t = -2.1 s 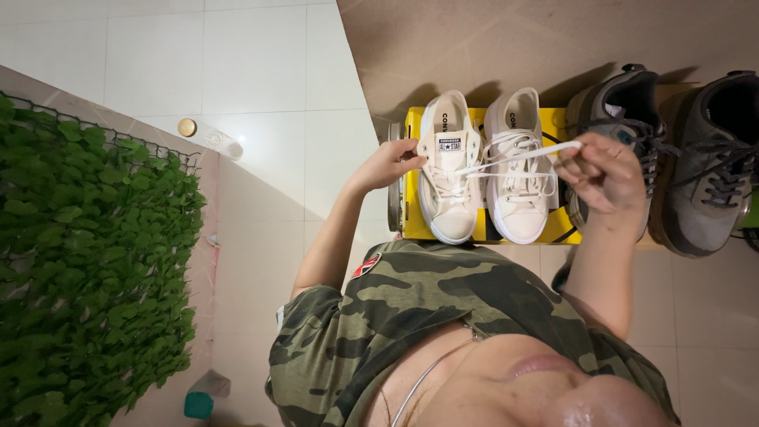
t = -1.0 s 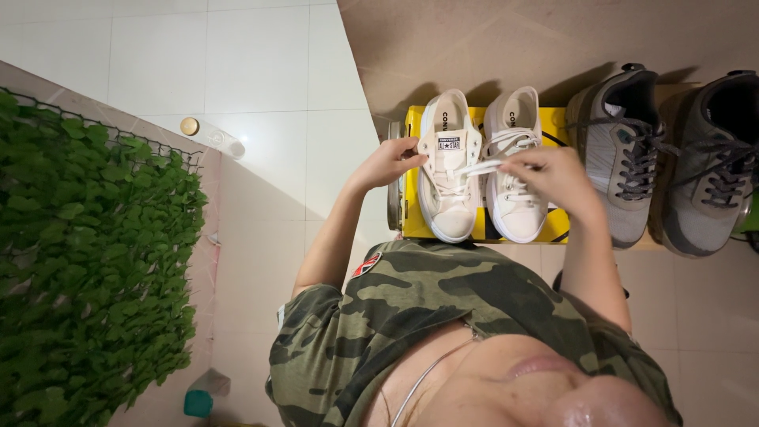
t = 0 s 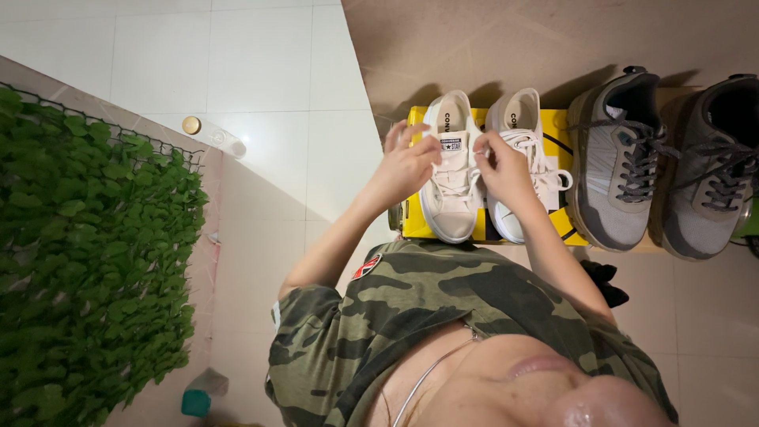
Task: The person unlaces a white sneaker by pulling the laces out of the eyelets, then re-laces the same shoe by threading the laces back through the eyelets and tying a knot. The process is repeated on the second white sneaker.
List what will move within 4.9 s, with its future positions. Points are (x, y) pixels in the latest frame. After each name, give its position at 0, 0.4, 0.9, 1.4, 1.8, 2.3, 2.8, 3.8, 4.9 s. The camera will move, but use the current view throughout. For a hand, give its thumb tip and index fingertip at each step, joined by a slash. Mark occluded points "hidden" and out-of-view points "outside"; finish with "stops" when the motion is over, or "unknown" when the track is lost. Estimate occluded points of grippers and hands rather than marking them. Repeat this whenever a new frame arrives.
white canvas sneaker: (452, 168) (453, 168) (456, 164) (454, 152) (453, 154) (454, 162) (455, 167) (456, 160) (457, 160)
left hand: (430, 166)/(434, 160) (446, 175)/(443, 157) (452, 164)/(456, 149) (446, 155)/(443, 145) (445, 172)/(435, 161) (437, 171)/(433, 163) (440, 180)/(440, 169) (442, 152)/(436, 149) (455, 156)/(452, 153)
right hand: (477, 157)/(479, 148) (478, 158)/(483, 153) (482, 153)/(488, 147) (489, 139)/(499, 135) (487, 142)/(498, 139) (482, 153)/(488, 147) (481, 155)/(485, 149) (472, 167)/(474, 156) (492, 141)/(500, 124)

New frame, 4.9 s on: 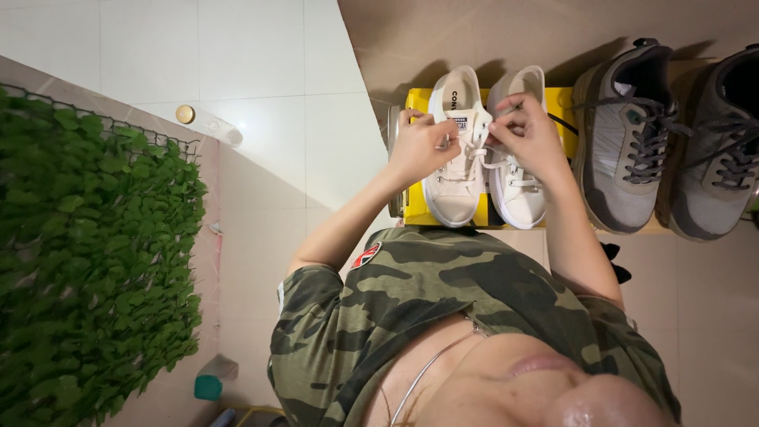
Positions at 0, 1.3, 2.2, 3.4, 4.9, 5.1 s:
left hand: (455, 143)/(451, 140) (450, 142)/(447, 139) (447, 135)/(449, 137) (406, 86)/(404, 83) (449, 161)/(459, 138) (449, 162)/(459, 140)
right hand: (493, 127)/(502, 109) (473, 150)/(476, 133) (483, 126)/(480, 107) (493, 120)/(506, 101) (463, 156)/(466, 136) (456, 156)/(465, 138)

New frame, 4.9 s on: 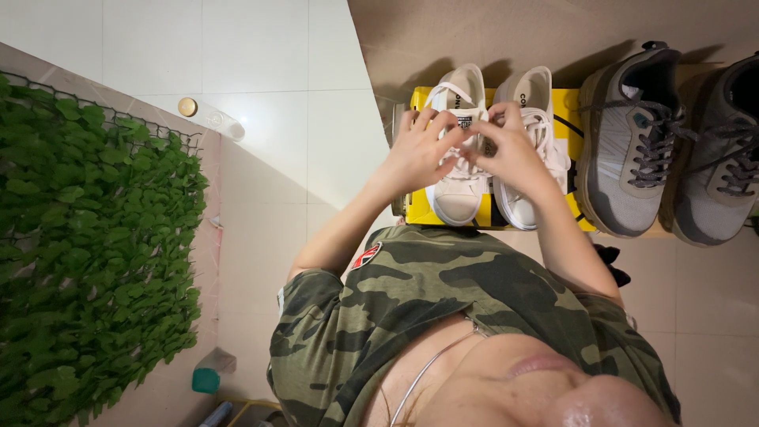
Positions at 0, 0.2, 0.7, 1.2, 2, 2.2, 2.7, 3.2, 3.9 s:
white shoelace: (463, 154) (464, 154) (476, 132) (466, 140) (466, 150) (459, 156) (453, 160) (451, 162) (447, 155)
left hand: (454, 159)/(463, 136) (453, 161)/(463, 139) (448, 161)/(446, 156) (451, 149)/(448, 145) (460, 148)/(457, 138) (443, 136)/(437, 130) (425, 147)/(418, 142) (423, 137)/(407, 141) (419, 125)/(396, 126)
right hand: (467, 155)/(470, 135) (460, 155)/(469, 137) (504, 118)/(508, 118) (479, 144)/(479, 128) (477, 144)/(484, 136) (478, 142)/(484, 137) (483, 141)/(484, 137) stops

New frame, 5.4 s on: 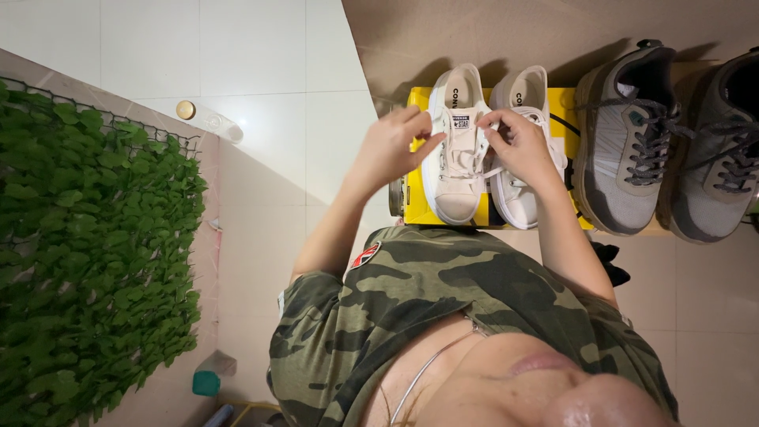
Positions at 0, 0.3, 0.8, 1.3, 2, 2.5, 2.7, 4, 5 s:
white canvas sneaker: (458, 145) (456, 144) (458, 126) (457, 128) (451, 134) stops
white shoelace: (458, 164) (457, 165) (459, 159) (459, 159) (459, 159) (460, 160) (463, 160) (454, 147) (427, 133)
left hand: (442, 138)/(421, 135) (445, 145)/(431, 150) (438, 122)/(432, 135) (441, 124)/(435, 137) (448, 136)/(440, 134) (449, 152)/(435, 147) (448, 152)/(438, 149) (437, 146)/(433, 149) (397, 117)/(402, 121)
right hand: (484, 135)/(481, 127) (483, 134)/(483, 126) (495, 120)/(490, 116) (455, 167)/(466, 151) (448, 128)/(460, 129) (458, 125)/(465, 125) (466, 124)/(470, 125) (476, 122)/(480, 125) (468, 126)/(473, 126)

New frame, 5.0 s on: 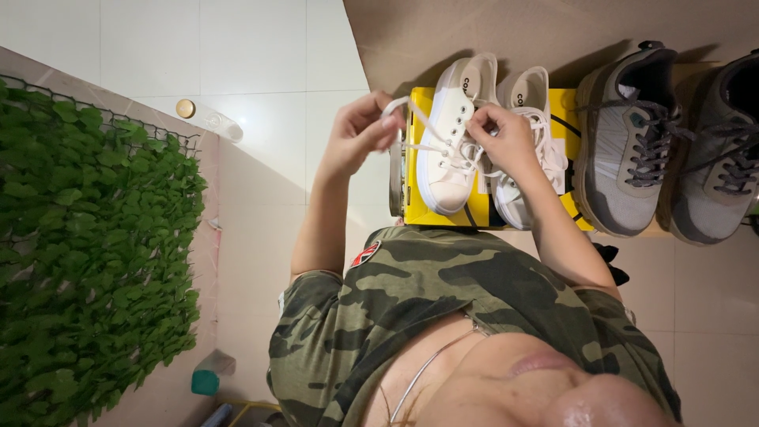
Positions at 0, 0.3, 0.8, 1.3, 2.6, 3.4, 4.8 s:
white shoelace: (427, 133) (415, 128) (435, 146) (426, 136) (449, 153) (448, 154) (497, 144)
left hand: (396, 117)/(402, 121) (362, 123)/(371, 134) (428, 145)/(422, 107) (414, 109)/(408, 106) (427, 136)/(417, 139) (427, 139)/(420, 141) (430, 146)/(422, 145)
right hand: (468, 125)/(473, 126) (468, 124)/(473, 126) (468, 123)/(473, 126) (469, 123)/(473, 126) (469, 134)/(466, 125) (455, 151)/(460, 147) (540, 133)/(533, 138)

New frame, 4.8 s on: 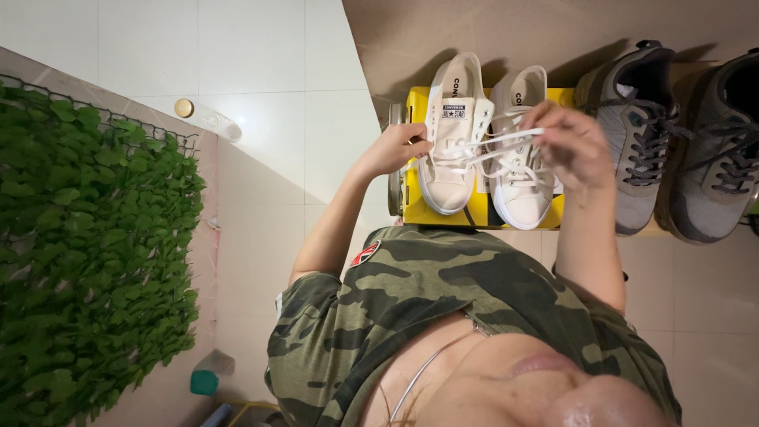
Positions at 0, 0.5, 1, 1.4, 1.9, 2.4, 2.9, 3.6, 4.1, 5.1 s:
white shoelace: (496, 145) (509, 136) (532, 135) (535, 137) (498, 161) (486, 190) (484, 180) (483, 178) (480, 153) (485, 156)
left hand: (429, 146)/(422, 146) (430, 147)/(424, 144) (430, 146)/(422, 146) (430, 146)/(422, 145) (434, 145)/(432, 115) (472, 149)/(465, 142) (468, 146)/(464, 142) (464, 145)/(458, 141) (447, 124)/(441, 125) (445, 131)/(441, 135)
right hand: (539, 134)/(532, 139) (577, 121)/(566, 122) (647, 108)/(625, 123) (662, 114)/(644, 124) (581, 183)/(569, 177) (476, 155)/(478, 140) (472, 154)/(480, 145) (473, 157)/(480, 147) (498, 138)/(497, 136) (531, 148)/(525, 147)

